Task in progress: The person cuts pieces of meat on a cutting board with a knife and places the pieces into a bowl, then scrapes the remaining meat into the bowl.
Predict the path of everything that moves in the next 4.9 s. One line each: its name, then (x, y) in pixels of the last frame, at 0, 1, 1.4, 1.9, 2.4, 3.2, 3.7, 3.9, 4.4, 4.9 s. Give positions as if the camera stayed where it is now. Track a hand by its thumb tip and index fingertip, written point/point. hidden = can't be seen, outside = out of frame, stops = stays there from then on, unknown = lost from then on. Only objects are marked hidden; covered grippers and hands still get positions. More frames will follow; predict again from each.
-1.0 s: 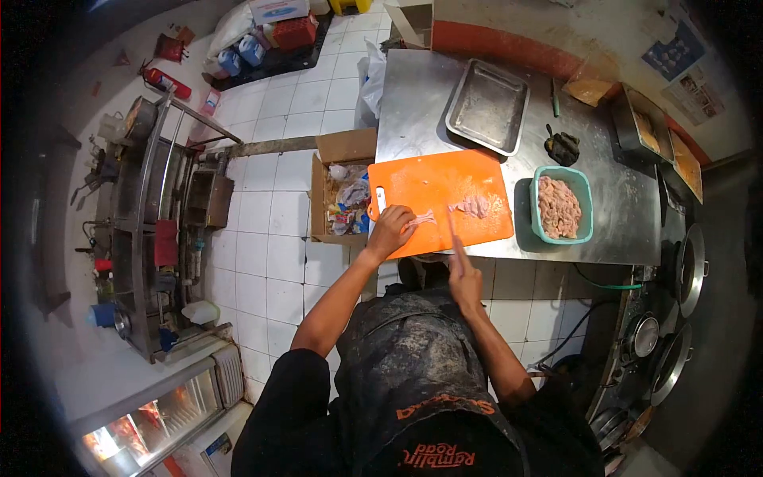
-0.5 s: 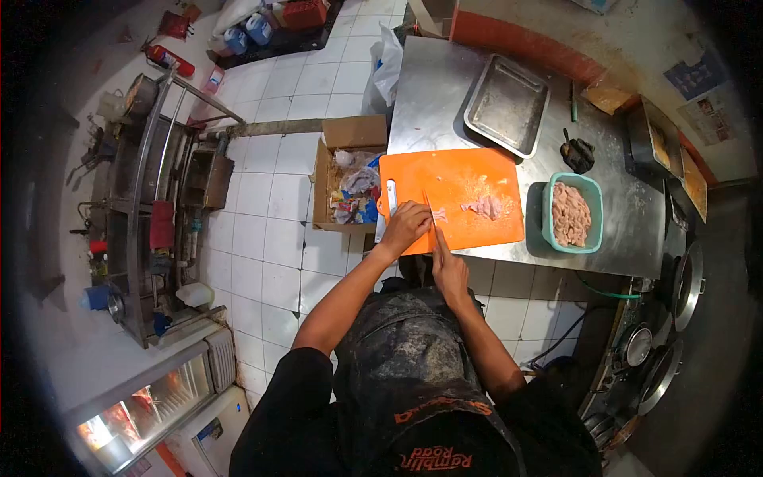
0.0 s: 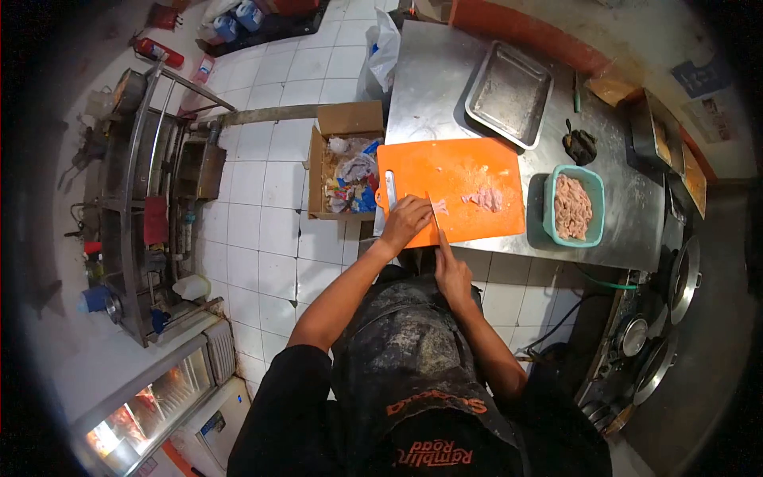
kitchen knife: (435, 219) (482, 220) (511, 219) (551, 216) (610, 221) (608, 222) (608, 216) (612, 217) (611, 227) (589, 224)
strip of raw meat: (434, 207) (468, 208) (482, 208) (501, 210) (508, 200) (511, 211) (512, 218) (512, 218) (512, 218) (506, 220)
left hand: (429, 213)/(428, 206) (438, 212)/(436, 210) (478, 207)/(486, 194) (487, 217)/(494, 207) (497, 197)/(494, 187) (483, 217)/(482, 204) (547, 219)/(550, 209) (560, 207)/(563, 193) (578, 216)/(576, 212) (492, 217)/(491, 210)
right hand: (437, 252)/(444, 228) (479, 248)/(487, 227) (507, 244)/(514, 223) (550, 247)/(558, 226) (601, 246)/(610, 231) (601, 245)/(608, 231) (601, 241)/(609, 226) (604, 246)/(612, 230) (604, 252)/(609, 238) (593, 251)/(597, 234)

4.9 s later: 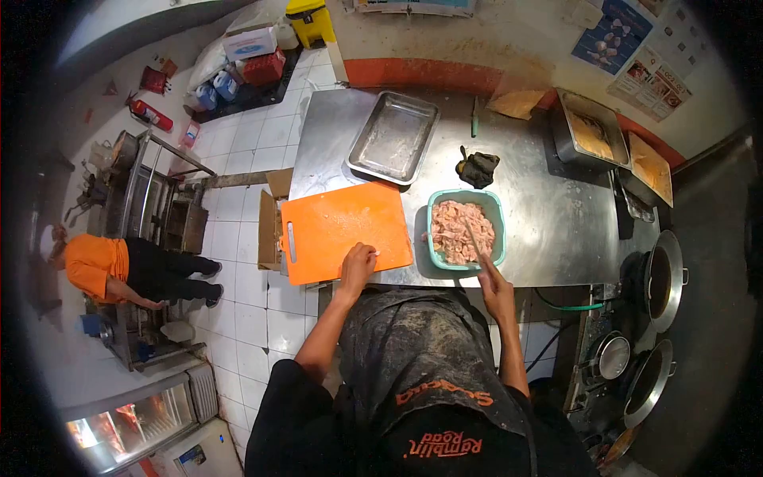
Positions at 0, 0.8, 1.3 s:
kitchen knife: (475, 244) (498, 246) (471, 260)
left hand: (375, 253)/(373, 247) (464, 247)/(464, 241) (443, 258)/(447, 250)
right hand: (483, 272)/(488, 253) (496, 266)/(506, 248) (494, 276)/(490, 259)

